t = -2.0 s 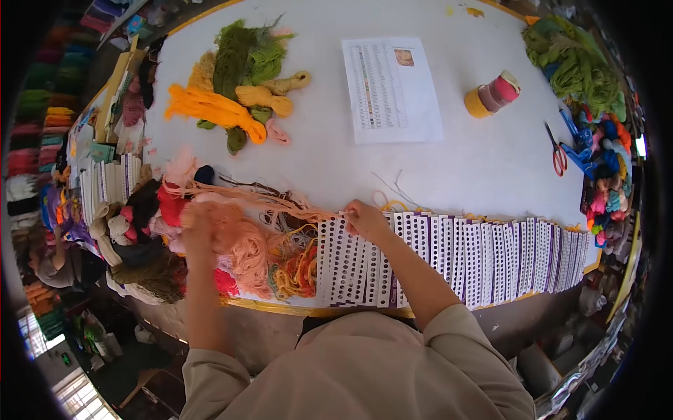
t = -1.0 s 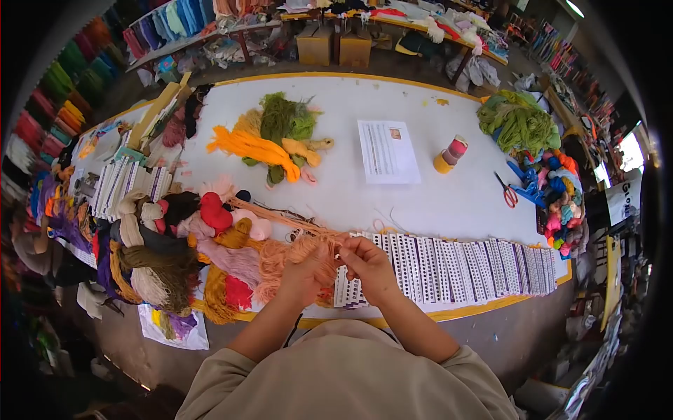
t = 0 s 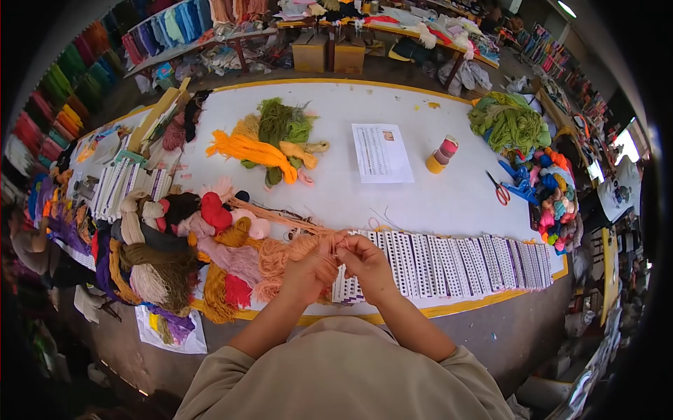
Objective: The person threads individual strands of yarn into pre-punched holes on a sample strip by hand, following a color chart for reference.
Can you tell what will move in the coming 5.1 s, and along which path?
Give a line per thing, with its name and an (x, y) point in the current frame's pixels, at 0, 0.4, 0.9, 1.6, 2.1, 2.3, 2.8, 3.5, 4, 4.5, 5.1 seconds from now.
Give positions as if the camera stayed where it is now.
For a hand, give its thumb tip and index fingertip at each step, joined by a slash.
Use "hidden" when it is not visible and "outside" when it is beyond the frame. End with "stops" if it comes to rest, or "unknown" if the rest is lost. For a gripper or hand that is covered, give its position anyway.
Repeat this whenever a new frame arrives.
peach yarn bundle: (292, 256) (299, 255) (306, 250) (315, 240) (304, 236) (274, 256) (305, 229) (301, 236) (306, 229) (299, 224) (315, 218)
peach yarn strand: hidden hidden hidden hidden (369, 247) (411, 245) (430, 237) (425, 241) (422, 240) (322, 214) hidden
left hand: (323, 239)/(342, 234) (333, 242)/(347, 236) (344, 237)/(360, 232) (355, 227)/(366, 222) (288, 215)/(297, 220) (210, 230)/(212, 233) (345, 218)/(348, 222) (352, 239)/(350, 241) (360, 233)/(360, 237) (284, 202)/(285, 201) (337, 210)/(343, 204)
right hand: (342, 248)/(342, 247) (346, 253)/(346, 251) (351, 251)/(352, 248) (361, 239)/(360, 238) (398, 236)/(396, 238) (477, 241)/(473, 240) (377, 225)/(377, 225) (359, 232)/(357, 231) (361, 233)/(358, 230) (360, 231)/(360, 234) (346, 226)/(345, 221)

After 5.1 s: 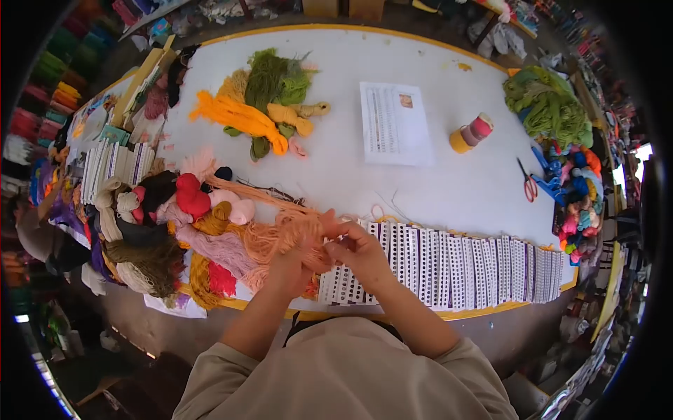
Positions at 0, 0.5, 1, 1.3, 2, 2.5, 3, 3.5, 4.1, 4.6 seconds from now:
peach yarn bundle: (286, 238) (257, 282) (247, 300) (246, 302) (245, 298) (241, 303) (236, 310) (255, 298) (258, 247) (293, 222)
peach yarn strand: hidden hidden hidden hidden hidden hidden hidden hidden (425, 262) (441, 234)
left hand: (315, 232)/(328, 216) (283, 273)/(317, 261) (272, 292)/(313, 277) (269, 296)/(312, 282) (269, 293)/(309, 278) (263, 299)/(308, 282) (272, 313)/(296, 304) (294, 296)/(321, 288) (174, 228)/(179, 224) (351, 209)/(356, 215)
right hand: (330, 247)/(330, 239) (315, 282)/(314, 278) (302, 307)/(299, 301) (306, 306)/(305, 301) (300, 304)/(299, 300) (299, 308)/(298, 306) (303, 318)/(300, 314) (327, 292)/(325, 292) (509, 263)/(508, 264) (377, 217)/(378, 217)

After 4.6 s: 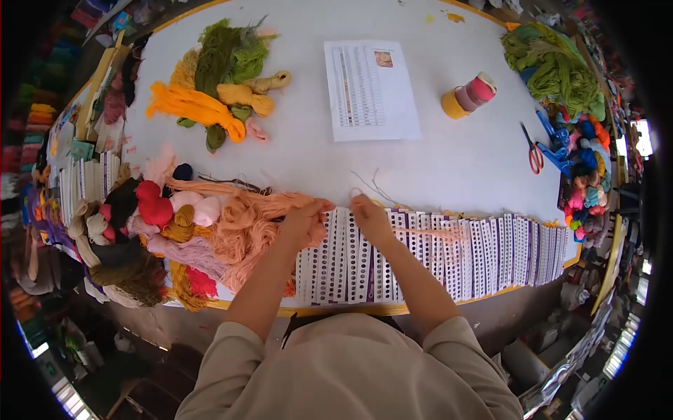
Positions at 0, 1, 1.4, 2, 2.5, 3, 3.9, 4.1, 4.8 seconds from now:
peach yarn bundle: (256, 223) (261, 214) (260, 212) (262, 208) (245, 231) (243, 282) (219, 348) (218, 355) (212, 356)
peach yarn strand: (431, 232) (430, 220) (431, 220) (330, 208) (276, 192) hidden hidden hidden hidden
left hand: (321, 200)/(328, 205) (331, 216)/(329, 224) (329, 210)/(326, 216) (296, 208)/(297, 211) (235, 207)/(242, 195) (274, 286)/(308, 265) (255, 355)/(285, 333) (266, 365)/(286, 349) (255, 365)/(269, 349)
right hand: (355, 205)/(356, 205) (340, 212)/(340, 211) (339, 214)/(338, 212) (339, 212)/(341, 215) (342, 215)/(345, 206) (301, 299)/(301, 294) (287, 369)/(287, 364) (288, 373)/(289, 370) (283, 374)/(283, 369)

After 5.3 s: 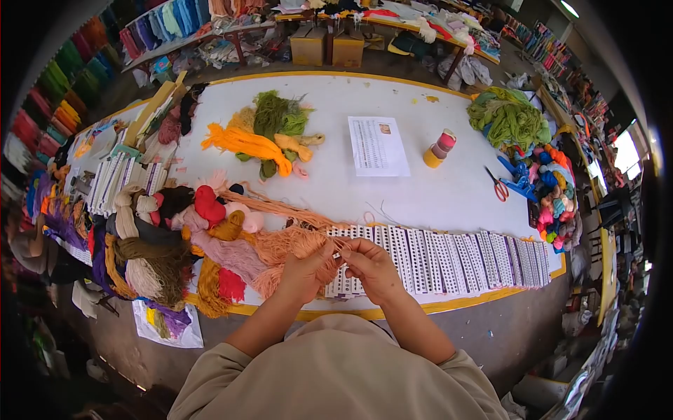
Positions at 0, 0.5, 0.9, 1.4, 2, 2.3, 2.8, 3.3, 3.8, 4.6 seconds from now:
peach yarn bundle: (289, 248) (287, 251) (291, 249) (260, 250) (306, 228) (311, 222) (322, 210) (317, 210) (322, 205) (318, 240)
peach yarn strand: hidden hidden (344, 247) (426, 245) (430, 226) (429, 222) (429, 228) (352, 217) (336, 198) hidden
row of punched sample strips: (437, 261) (437, 261) (437, 261) (437, 261) (437, 261) (431, 258) (431, 251) (431, 256) (444, 239) (443, 260)
left hand: (328, 243)/(338, 235) (319, 242)/(340, 241) (329, 242)/(345, 242) (191, 221)/(198, 222) (359, 227)/(356, 233) (361, 224)/(360, 231) (361, 217)/(364, 217) (330, 209)/(332, 215) (334, 210)/(337, 204) (355, 263)/(366, 252)
right hand: (346, 251)/(344, 251) (348, 250)/(347, 251) (351, 258)/(346, 259) (510, 253)/(511, 255) (367, 223)/(368, 224) (368, 221)/(368, 222) (365, 226)/(365, 229) (366, 225)/(364, 231) (376, 230)/(374, 212) (401, 262)/(400, 244)

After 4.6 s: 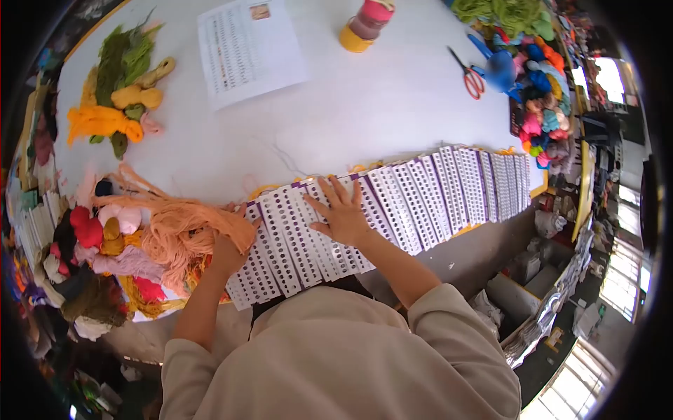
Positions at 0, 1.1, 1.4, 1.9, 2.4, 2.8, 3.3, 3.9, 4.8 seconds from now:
peach yarn bundle: (189, 229) (135, 390) (143, 389) (152, 384) (154, 386) (158, 384) (160, 392) (161, 391) (150, 283)
peach yarn strand: hidden hidden hidden hidden hidden hidden hidden (199, 416) (384, 209)
left hand: (250, 238)/(259, 219) (148, 407)/(153, 360) (154, 394)/(165, 377) (174, 392)/(179, 376) (172, 393)/(180, 382) (179, 392)/(187, 376) (174, 396)/(189, 385) (182, 393)/(195, 390) (89, 297)/(92, 296)
right hand: (312, 226)/(308, 197) (177, 377)/(171, 366) (184, 386)/(186, 381) (191, 388)/(187, 379) (197, 385)/(194, 380) (204, 396)/(201, 391) (216, 394)/(213, 387) (211, 399)/(204, 391) (511, 196)/(507, 190)

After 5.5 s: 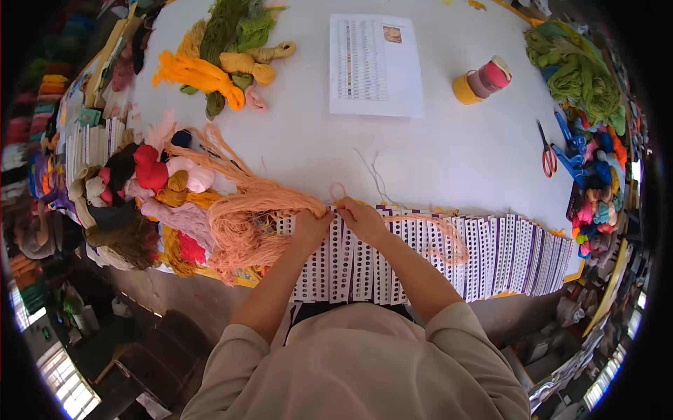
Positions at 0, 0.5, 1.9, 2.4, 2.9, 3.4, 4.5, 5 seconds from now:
peach yarn bundle: (252, 220) (254, 216) (209, 229) (212, 301) (204, 335) (204, 340) (213, 330) (217, 335)
peach yarn strand: (436, 224) (433, 225) (253, 191) hidden hidden hidden hidden hidden
row of punched sample strips: (426, 257) (430, 256) (427, 256) (442, 284) stops
left hand: (332, 214)/(329, 221) (317, 206)/(319, 212) (170, 213)/(178, 208) (245, 306)/(276, 278) (228, 340)/(274, 326) (238, 350)/(277, 330) (245, 333)/(281, 309) (265, 339)/(289, 328)
right hand: (342, 212)/(342, 209) (339, 209)/(339, 210) (338, 212)/(341, 208) (267, 312)/(269, 304) (268, 342)/(266, 336) (264, 351)/(265, 346) (286, 339)/(286, 336) (279, 341)/(278, 331)

